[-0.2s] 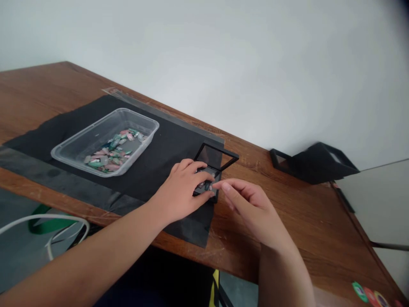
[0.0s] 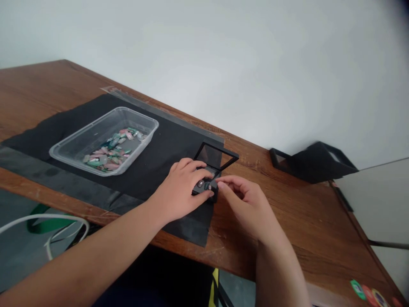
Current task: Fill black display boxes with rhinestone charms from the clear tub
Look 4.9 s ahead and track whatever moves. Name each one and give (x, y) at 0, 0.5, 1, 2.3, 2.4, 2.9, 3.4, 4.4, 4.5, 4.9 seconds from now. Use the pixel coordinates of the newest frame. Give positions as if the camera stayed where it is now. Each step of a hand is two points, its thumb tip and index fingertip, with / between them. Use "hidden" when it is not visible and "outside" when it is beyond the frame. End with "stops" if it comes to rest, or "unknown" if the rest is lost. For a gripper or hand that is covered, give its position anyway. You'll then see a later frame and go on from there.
left hand: (211, 191)/(212, 179) (209, 197)/(209, 177) (206, 190)/(207, 173) (204, 189)/(205, 170) (204, 188)/(205, 170) (198, 181)/(198, 166) (198, 181)/(202, 174) (193, 179)/(197, 175) (193, 180)/(198, 176) (196, 183)/(200, 179)
right hand: (219, 182)/(213, 184) (211, 192)/(208, 187) (212, 192)/(210, 188) (214, 183)/(204, 176) (213, 185)/(203, 176) (215, 182)/(211, 175) (214, 181)/(210, 178) (216, 180)/(213, 185) stops

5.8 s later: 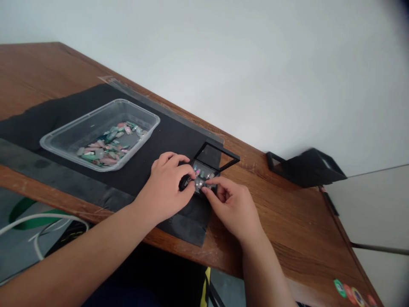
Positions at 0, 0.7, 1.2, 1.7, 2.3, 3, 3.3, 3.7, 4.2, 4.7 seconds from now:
left hand: (189, 181)/(194, 179) (188, 178)/(191, 174) stops
right hand: (206, 189)/(204, 187) (203, 191)/(194, 187) (205, 191)/(191, 187) (203, 192)/(190, 184) (209, 190)/(194, 184) (225, 176)/(217, 180) (218, 179)/(215, 188) (217, 180)/(212, 176) (211, 177)/(212, 178) (213, 179)/(212, 177)

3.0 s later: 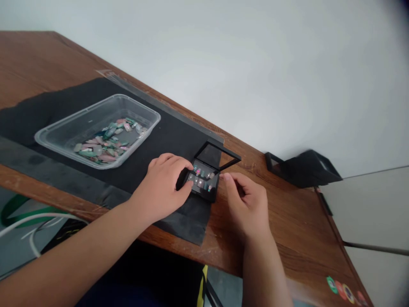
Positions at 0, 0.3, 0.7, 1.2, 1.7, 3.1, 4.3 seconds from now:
right hand: (225, 176)/(218, 179) (219, 179)/(215, 187) (217, 180)/(212, 176) (211, 176)/(212, 178) (213, 178)/(212, 176) (209, 186)/(211, 185) (210, 192)/(207, 183)

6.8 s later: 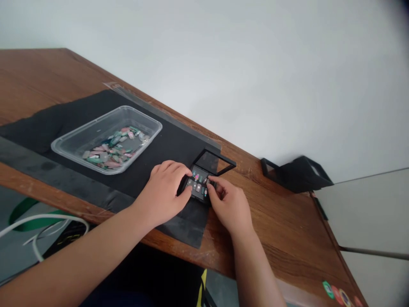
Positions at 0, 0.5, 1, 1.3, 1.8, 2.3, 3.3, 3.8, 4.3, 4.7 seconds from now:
black hinged display box with clear window: (205, 178) (205, 178) (205, 178) (205, 178) (205, 178) (205, 178) (205, 183) (203, 187) stops
left hand: (188, 185)/(192, 177) (188, 185)/(192, 178) (189, 184)/(192, 178) (189, 185)/(192, 178) (188, 185)/(192, 178) (188, 184)/(192, 178) (193, 192)/(193, 169) (187, 185)/(192, 168) (193, 190)/(193, 168) (201, 197)/(194, 160)
right hand: (210, 186)/(207, 180) (211, 187)/(208, 182) (212, 187)/(207, 180) (214, 185)/(207, 178) (213, 185)/(205, 180) (224, 179)/(221, 178) (237, 170)/(227, 173) (234, 171)/(224, 181) (231, 173)/(225, 184) (228, 177)/(225, 190)

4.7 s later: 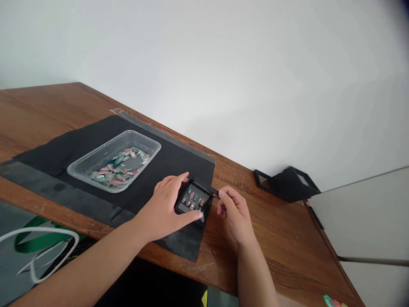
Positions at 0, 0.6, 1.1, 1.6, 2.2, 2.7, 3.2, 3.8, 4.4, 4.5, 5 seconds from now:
left hand: (196, 210)/(189, 175) (192, 192)/(193, 179) (187, 190)/(190, 185) (184, 189)/(188, 184) (182, 191)/(187, 183) (185, 193)/(187, 183) (192, 206)/(188, 184) (192, 206)/(188, 184) (192, 206)/(187, 183) (192, 206)/(186, 180) (190, 201)/(184, 175)
right hand: (220, 190)/(218, 202) (211, 194)/(213, 207) (201, 203)/(206, 210) (200, 204)/(206, 212) (199, 207)/(206, 214) (196, 216)/(204, 213) (195, 216)/(204, 213) (197, 216)/(216, 216) (196, 216)/(217, 216) (196, 216)/(217, 215) (197, 214)/(212, 212)

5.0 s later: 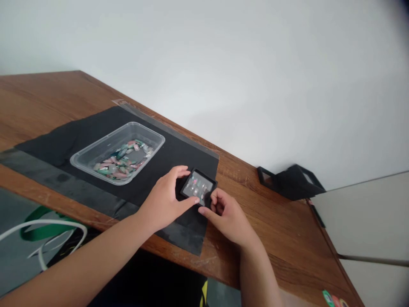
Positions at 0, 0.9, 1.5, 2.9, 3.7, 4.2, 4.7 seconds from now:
black hinged display box with clear window: (198, 188) (201, 190) (209, 190) (197, 195) (198, 195) (196, 198) (197, 200)
left hand: (194, 196)/(188, 170) (189, 192)/(188, 168) (197, 204)/(199, 179) (200, 183)/(193, 187) (189, 188)/(185, 168) (186, 193)/(189, 171) (186, 194)/(194, 179)
right hand: (201, 209)/(216, 208) (211, 191)/(214, 188) (221, 194)/(221, 181) (213, 197)/(216, 178) (214, 198)/(215, 181) (212, 199)/(213, 182) (212, 201)/(212, 182)

